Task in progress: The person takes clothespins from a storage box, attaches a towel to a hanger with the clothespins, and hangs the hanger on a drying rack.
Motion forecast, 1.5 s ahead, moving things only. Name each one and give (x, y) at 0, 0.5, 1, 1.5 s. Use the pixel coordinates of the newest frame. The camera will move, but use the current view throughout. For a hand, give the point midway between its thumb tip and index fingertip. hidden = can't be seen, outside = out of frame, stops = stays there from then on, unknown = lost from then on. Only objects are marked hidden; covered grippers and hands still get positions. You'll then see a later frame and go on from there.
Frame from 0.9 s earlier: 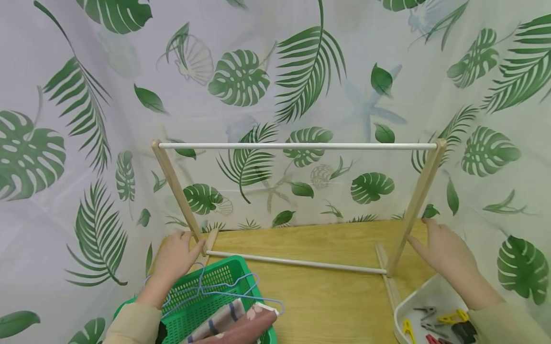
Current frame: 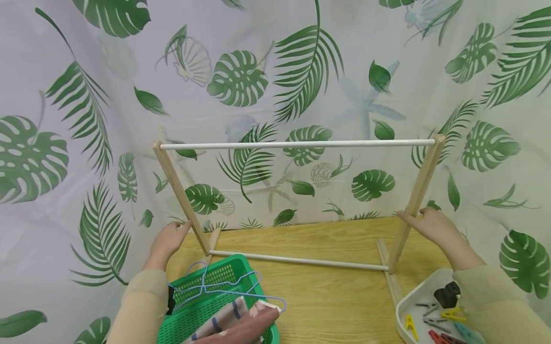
left hand: (201, 219) (213, 216) stops

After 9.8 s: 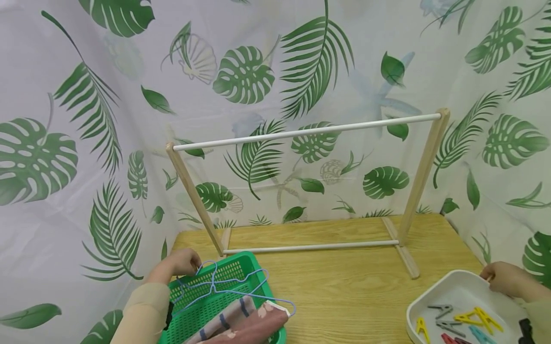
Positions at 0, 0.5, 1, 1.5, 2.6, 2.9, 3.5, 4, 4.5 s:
green plastic basket: (215, 306) (220, 307) (225, 307) (226, 307) (229, 308) stops
white clothespin storage box: hidden hidden (452, 310) (443, 307) (431, 307) stops
left hand: (210, 264) (219, 262) (227, 260) (231, 259) (235, 258) (236, 257) (239, 256) (242, 256) (244, 254)

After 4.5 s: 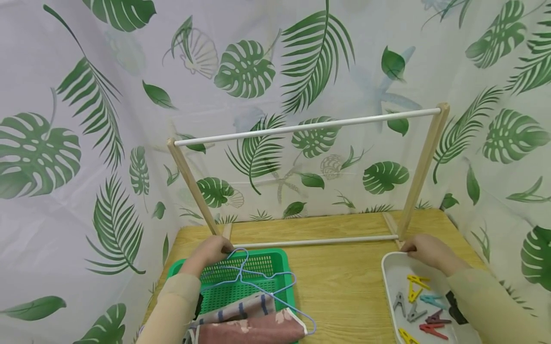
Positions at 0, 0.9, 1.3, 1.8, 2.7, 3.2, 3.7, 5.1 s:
right hand: (402, 247) (404, 246) (410, 242) (417, 243) (418, 261) (417, 272) (410, 273) (393, 288)

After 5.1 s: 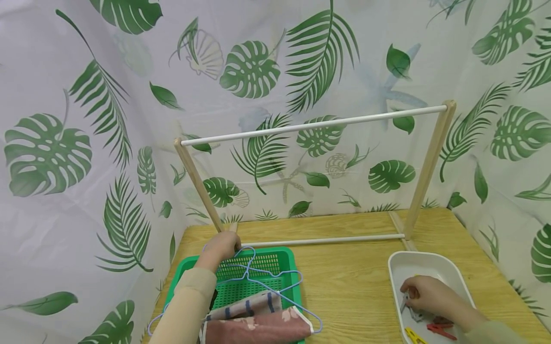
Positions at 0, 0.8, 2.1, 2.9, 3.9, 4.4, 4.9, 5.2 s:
gray clothespin: (405, 301) (403, 293) (407, 267) (394, 243) (384, 243) (385, 247) (384, 251) (384, 252)
left hand: (249, 245) (249, 245) (250, 246) (250, 247) (250, 242) (243, 249) (243, 262) (245, 269)
right hand: (400, 287) (399, 283) (398, 256) (386, 232) (377, 238) (379, 242) (380, 245) (380, 246)

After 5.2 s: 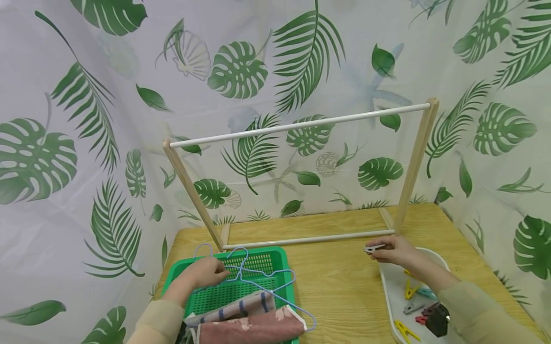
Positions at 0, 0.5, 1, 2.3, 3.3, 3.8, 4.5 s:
gray clothespin: (375, 248) (375, 252) (376, 254) (383, 254) (384, 257) stops
blue wire hanger: (241, 280) (241, 280) (243, 281) (246, 278) (246, 260) (241, 242) (235, 223)
pink floral towel: (251, 328) (251, 328) (251, 328) (251, 328) (246, 321) (241, 311) (241, 303)
left hand: (238, 270) (251, 274) (256, 272) (260, 267) (262, 250) (256, 233) (251, 216)
right hand: (370, 243) (371, 246) (373, 248) (379, 248) stops

